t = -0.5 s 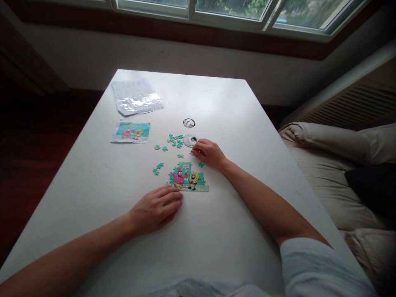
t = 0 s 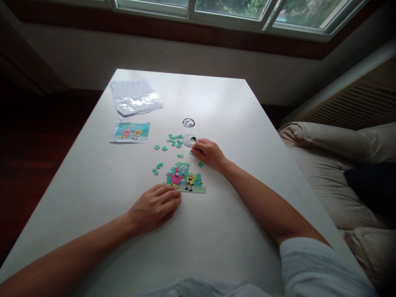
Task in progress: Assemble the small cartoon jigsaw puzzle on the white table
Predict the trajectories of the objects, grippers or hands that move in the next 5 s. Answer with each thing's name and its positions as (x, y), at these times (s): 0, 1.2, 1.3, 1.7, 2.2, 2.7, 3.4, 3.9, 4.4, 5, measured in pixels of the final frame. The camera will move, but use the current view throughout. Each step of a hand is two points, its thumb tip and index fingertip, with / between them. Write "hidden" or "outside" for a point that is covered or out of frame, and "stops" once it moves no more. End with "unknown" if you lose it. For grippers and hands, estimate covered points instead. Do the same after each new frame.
partly assembled cartoon jigsaw puzzle: (184, 180) (171, 172) (170, 171) (173, 175) stops
small teal puzzle piece: (179, 146) (179, 146) (179, 146) (179, 146) (180, 148) (184, 150) stops
left hand: (173, 208)/(180, 204) (168, 194)/(174, 186) (168, 193)/(174, 185) (170, 196)/(177, 189) stops
right hand: (193, 151)/(195, 153) (195, 148)/(196, 151) (195, 148)/(196, 151) (183, 155)/(178, 146) (185, 152)/(178, 151) (186, 151)/(183, 152) (185, 154)/(184, 149) (185, 154)/(184, 149) (187, 152)/(185, 150) (186, 153)/(183, 147)

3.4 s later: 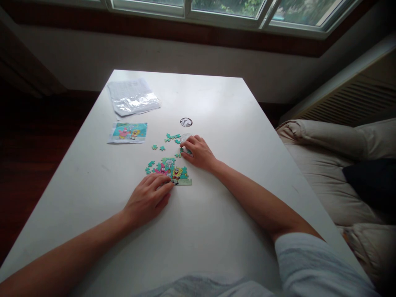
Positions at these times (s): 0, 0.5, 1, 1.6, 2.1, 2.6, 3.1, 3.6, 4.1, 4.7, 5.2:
small teal puzzle piece: (183, 149) (183, 150) (183, 150) (182, 150) (184, 151) (180, 156) (180, 162) (180, 162) (179, 162) (180, 162) (191, 143)
right hand: (182, 153)/(181, 148) (183, 153)/(182, 148) (184, 152)/(182, 149) (183, 152)/(180, 146) (185, 154)/(184, 150) (182, 157)/(180, 156) (181, 161)/(179, 161) (181, 162)/(180, 163) (180, 163)/(180, 164) (180, 163)/(180, 161) (191, 147)/(193, 149)

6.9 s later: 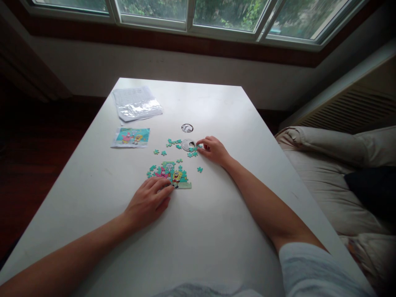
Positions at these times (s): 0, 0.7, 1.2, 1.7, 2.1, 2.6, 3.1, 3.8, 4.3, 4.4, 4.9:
partly assembled cartoon jigsaw puzzle: (171, 177) (171, 177) (171, 177) (171, 177) (171, 177) (171, 177) (172, 176) (185, 187) (184, 192) stops
small teal puzzle piece: (179, 147) (179, 147) (179, 147) (179, 147) (181, 150) (184, 154) (185, 156) (167, 175) (166, 182) stops
small teal puzzle piece: (179, 142) (179, 142) (179, 142) (178, 144) (176, 149) stops
left hand: (167, 197)/(174, 190) (167, 197)/(174, 190) (167, 197)/(173, 190) (168, 197)/(175, 190) (168, 197)/(175, 190) (167, 198)/(175, 190) (169, 201)/(176, 194) (175, 226)/(187, 216) (175, 223)/(186, 216) stops
right hand: (199, 149)/(197, 146) (203, 147)/(200, 147) (197, 147)/(196, 146) (185, 153)/(178, 146) (184, 155)/(176, 147) (186, 156)/(181, 153) (186, 159)/(185, 156) (170, 176)/(167, 175) (167, 182)/(165, 184) stops

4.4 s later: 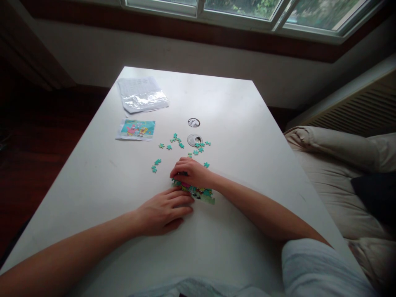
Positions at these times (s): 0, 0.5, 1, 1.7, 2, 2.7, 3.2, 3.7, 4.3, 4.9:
partly assembled cartoon jigsaw puzzle: (192, 189) (193, 190) (193, 190) (194, 189) (195, 184) (179, 172) (175, 169) stops
small teal puzzle piece: (173, 178) (173, 180) (175, 179) (176, 176) (177, 179) (160, 172) (156, 169) (157, 169) hidden hidden
small teal puzzle piece: (181, 146) (181, 146) (181, 146) (181, 146) (181, 146) (188, 152) (187, 152) (188, 156) (191, 165) (190, 171)
left hand: (181, 219)/(193, 214) (181, 219)/(192, 213) (182, 219)/(193, 214) (182, 218)/(194, 213) (181, 217)/(192, 212) (175, 196)/(181, 191) (173, 192)/(178, 187) (173, 192)/(179, 187) (178, 200)/(185, 186) (177, 199)/(185, 186)
right hand: (174, 178)/(172, 179) (174, 179)/(173, 181) (174, 180)/(175, 176) (174, 174)/(178, 172) (184, 158)/(186, 160) (189, 153)/(189, 150) (190, 153)/(187, 150) (190, 157)/(191, 155) (199, 166)/(191, 166) (196, 171)/(192, 175)

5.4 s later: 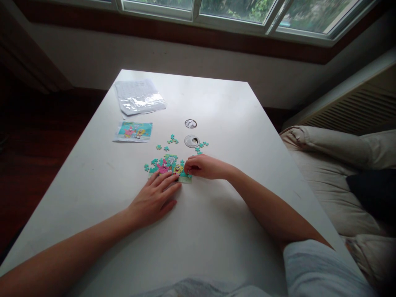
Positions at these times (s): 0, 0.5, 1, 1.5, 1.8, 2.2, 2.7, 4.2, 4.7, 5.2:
small teal puzzle piece: (186, 172) (187, 170) (188, 173) (190, 173) (191, 175) (189, 177) stops
right hand: (193, 172)/(189, 175) (193, 172)/(189, 172) (190, 178)/(197, 173) (191, 168)/(199, 167) (206, 145)/(206, 144) (203, 148)/(202, 145) (202, 147)/(202, 144) (204, 143)/(201, 142) (206, 148)/(201, 148) (205, 146)/(198, 146)

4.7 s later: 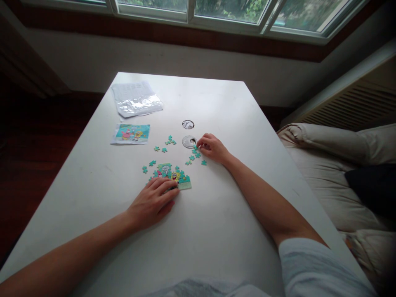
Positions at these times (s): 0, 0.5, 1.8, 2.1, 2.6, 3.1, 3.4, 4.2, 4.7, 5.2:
partly assembled cartoon jigsaw puzzle: (168, 177) (168, 177) (168, 177) (168, 177) (168, 177) (168, 177) (168, 177) (175, 172) (180, 173) (177, 169)
small teal puzzle piece: (187, 179) (187, 179) (187, 179) (187, 179) (187, 179) (187, 179) (187, 179) (194, 174) (197, 177) (195, 175)
small teal puzzle piece: (197, 147) (196, 147) (197, 147) (197, 147) (187, 148) (148, 161) (166, 154) (205, 160) stops
left hand: (171, 200)/(180, 193) (171, 200)/(180, 193) (172, 201)/(180, 194) (172, 201)/(180, 194) (171, 202)/(181, 194) (171, 204)/(180, 193) (171, 204)/(180, 193) (175, 194)/(185, 187) (188, 192)/(195, 182) (185, 190)/(191, 181)
right hand: (203, 148)/(198, 148) (202, 147)/(195, 146) (203, 148)/(197, 148) (202, 148)/(197, 148) (192, 150)/(188, 151) (153, 164)/(150, 161) (169, 154)/(167, 156) (205, 162)/(203, 161) stops

